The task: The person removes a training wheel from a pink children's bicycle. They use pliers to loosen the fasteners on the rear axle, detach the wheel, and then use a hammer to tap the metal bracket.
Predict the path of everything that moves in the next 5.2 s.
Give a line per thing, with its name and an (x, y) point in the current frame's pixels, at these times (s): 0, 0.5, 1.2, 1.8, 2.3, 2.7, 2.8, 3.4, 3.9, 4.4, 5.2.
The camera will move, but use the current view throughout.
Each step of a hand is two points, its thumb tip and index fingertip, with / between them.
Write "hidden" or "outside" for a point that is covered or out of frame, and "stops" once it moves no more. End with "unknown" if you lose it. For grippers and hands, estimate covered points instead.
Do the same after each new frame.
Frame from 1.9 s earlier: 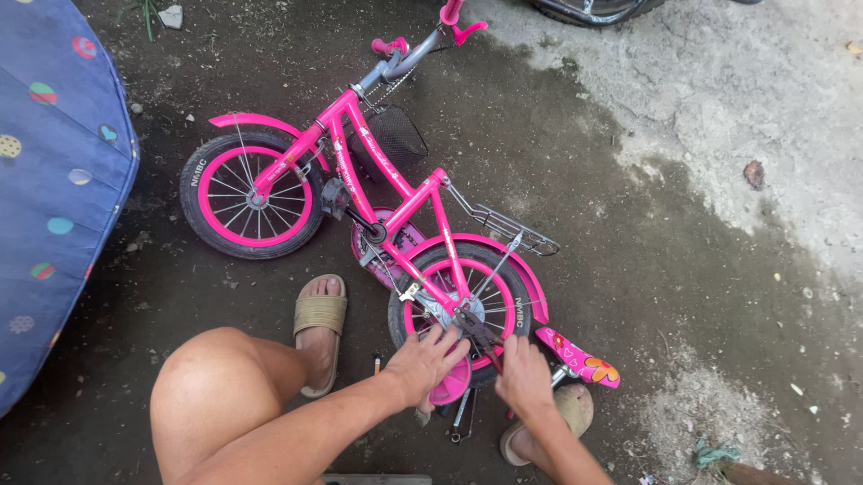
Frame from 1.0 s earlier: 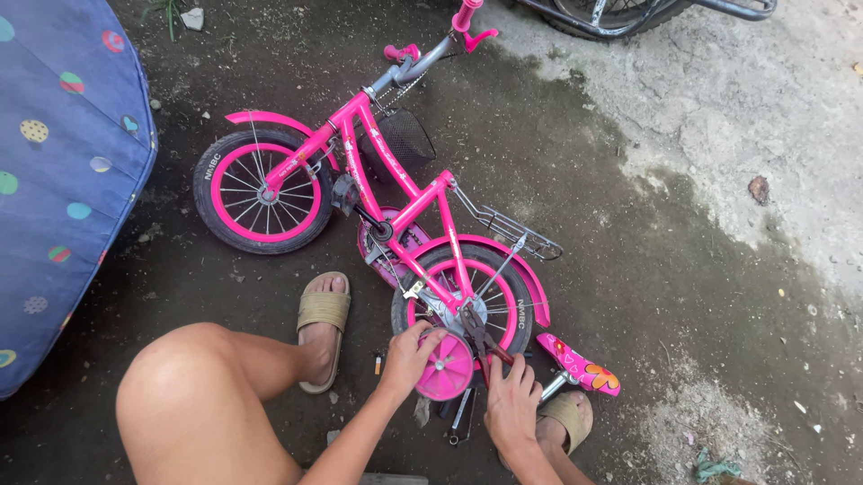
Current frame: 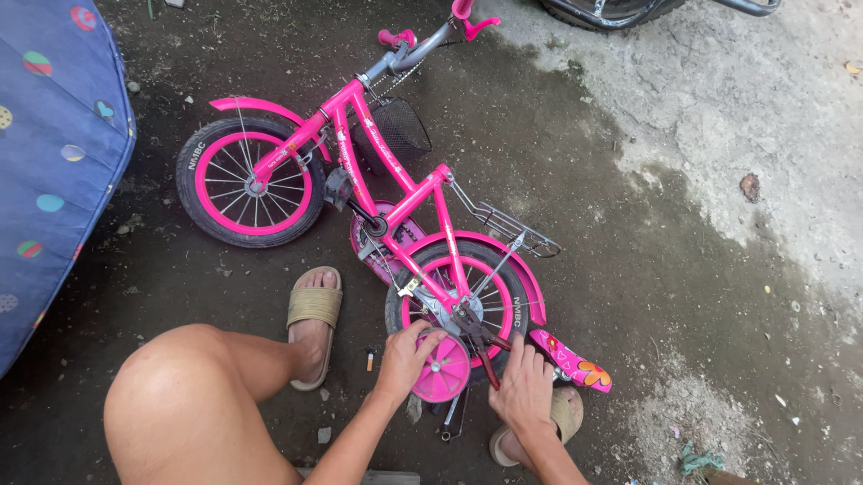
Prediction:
red-handled pliers: (480, 337) (485, 329) (491, 319) (479, 336) (486, 332) (493, 316) (491, 313) (489, 329) (481, 338) (488, 328) (493, 315)
right hand: (498, 381)/(521, 332) (522, 371)/(519, 323) (534, 346)/(518, 319) (496, 386)/(501, 344) (517, 379)/(517, 326) (547, 330)/(517, 291) (543, 329)/(515, 287) (531, 369)/(507, 328) (497, 385)/(524, 335) (523, 362)/(526, 326) (541, 342)/(511, 313)

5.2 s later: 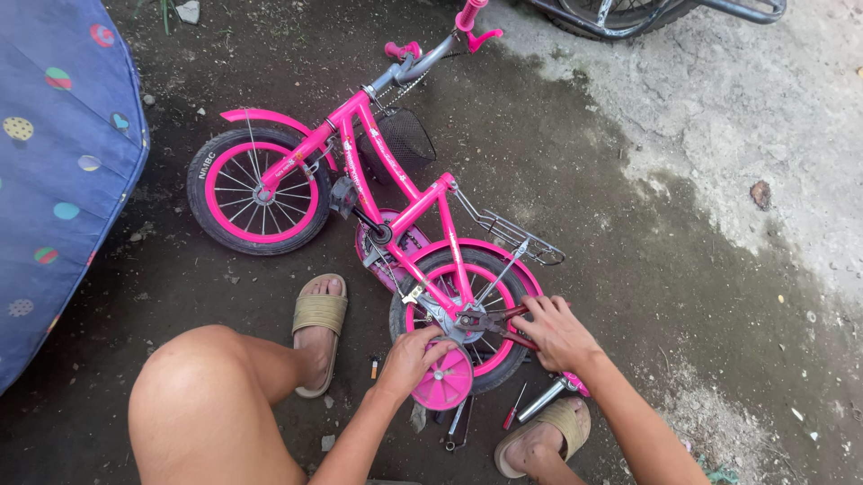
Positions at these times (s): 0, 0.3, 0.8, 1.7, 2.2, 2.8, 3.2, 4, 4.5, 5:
red-handled pliers: (494, 322) (489, 341) (483, 343) (494, 323) (483, 347) (494, 330) (497, 320) (485, 341) (495, 313) (494, 332)
right hand: (541, 349)/(512, 319) (523, 392)/(507, 345) (502, 393)/(518, 355) (547, 342)/(522, 315) (497, 409)/(504, 359) (544, 359)/(516, 326) (537, 318)/(527, 317) (510, 403)/(509, 357) (542, 306)/(529, 304) (545, 379)/(518, 333)

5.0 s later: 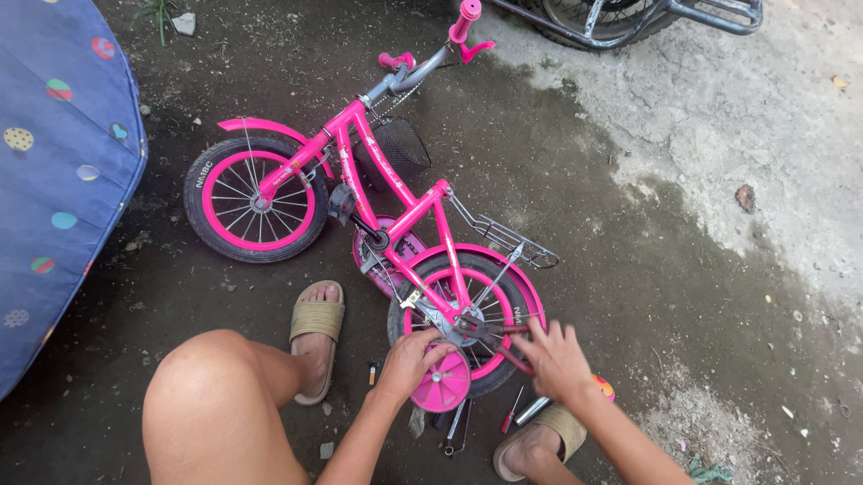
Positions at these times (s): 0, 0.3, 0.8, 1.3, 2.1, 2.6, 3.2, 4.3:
right hand: (541, 377)/(514, 333) (498, 413)/(505, 364) (548, 330)/(518, 312) (544, 317)/(517, 300) (504, 411)/(516, 356) (550, 357)/(531, 305) (550, 346)/(525, 318) (552, 357)/(525, 301)

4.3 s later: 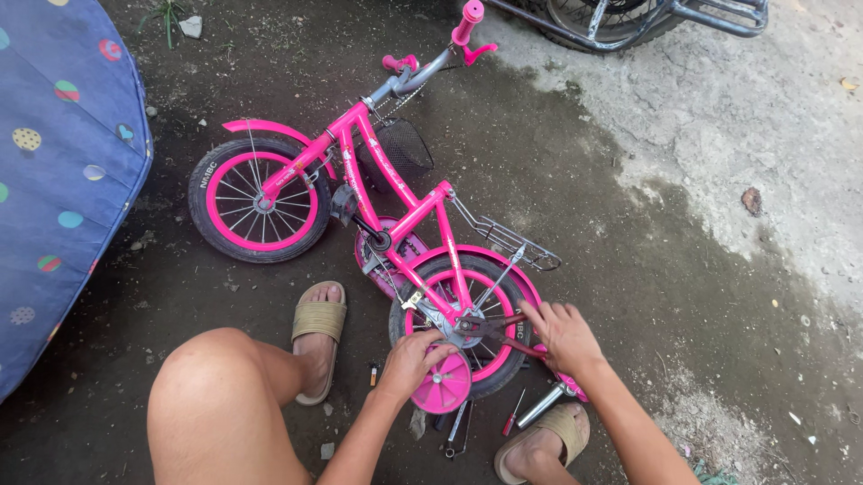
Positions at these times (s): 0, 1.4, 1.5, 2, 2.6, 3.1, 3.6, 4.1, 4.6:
red-handled pliers: (494, 330) (495, 325) (499, 327) (506, 332) (514, 372) (498, 346) (484, 346) (482, 349) (488, 329)
left hand: (453, 350)/(446, 344) (470, 366)/(455, 345) (477, 373)/(459, 344) (502, 383)/(499, 374) (510, 411)/(509, 403) (504, 394)/(499, 368) (496, 406)/(479, 367) (511, 412)/(480, 370) (419, 410)/(428, 358)
right hand: (552, 358)/(525, 302) (545, 330)/(531, 294) (550, 336)/(535, 304) (558, 360)/(547, 320) (510, 440)/(548, 384) (510, 410)/(538, 367) (503, 407)/(523, 358) (509, 408)/(525, 352) (541, 352)/(522, 306)

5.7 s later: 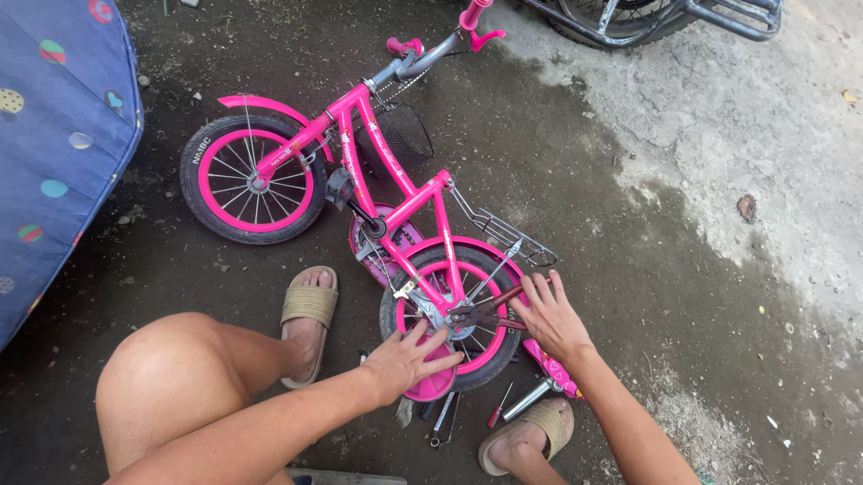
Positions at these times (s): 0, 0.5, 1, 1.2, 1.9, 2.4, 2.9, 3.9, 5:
red-handled pliers: (485, 314) (475, 340) (477, 332) (484, 322) (482, 322) (464, 342) (482, 318) (463, 345) (475, 335)
left hand: (400, 387)/(463, 356) (403, 384)/(464, 352) (398, 388)/(460, 368) (398, 390)/(462, 370) (398, 394)/(462, 372) stops
right hand: (528, 316)/(517, 294) (495, 401)/(505, 348) (506, 390)/(506, 332) (533, 356)/(511, 298) (516, 351)/(514, 303) (456, 402)/(493, 362) (521, 332)/(509, 293) (450, 405)/(493, 367) (485, 389)/(510, 338)

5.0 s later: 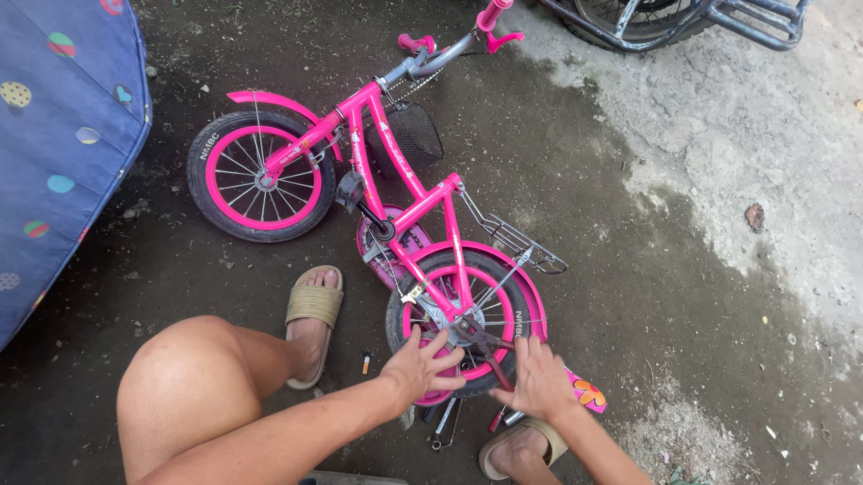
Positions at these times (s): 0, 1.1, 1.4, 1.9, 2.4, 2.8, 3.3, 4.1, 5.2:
red-handled pliers: (484, 341) (491, 322) (490, 332) (472, 348) (491, 322) (489, 335) (471, 347) (489, 326) (491, 320)
left hand: (403, 396)/(465, 382) (406, 396)/(468, 384) (404, 399)/(468, 385) (413, 397)/(473, 358) (414, 380)/(461, 343) (413, 375)/(462, 344) (410, 382)/(458, 346) stops
right hand: (494, 396)/(520, 344) (542, 336)/(513, 297) (526, 367)/(522, 319) (463, 404)/(502, 378) (540, 344)/(514, 298) (512, 386)/(525, 329) (458, 398)/(500, 377) (516, 350)/(522, 313) (529, 340)/(521, 303)

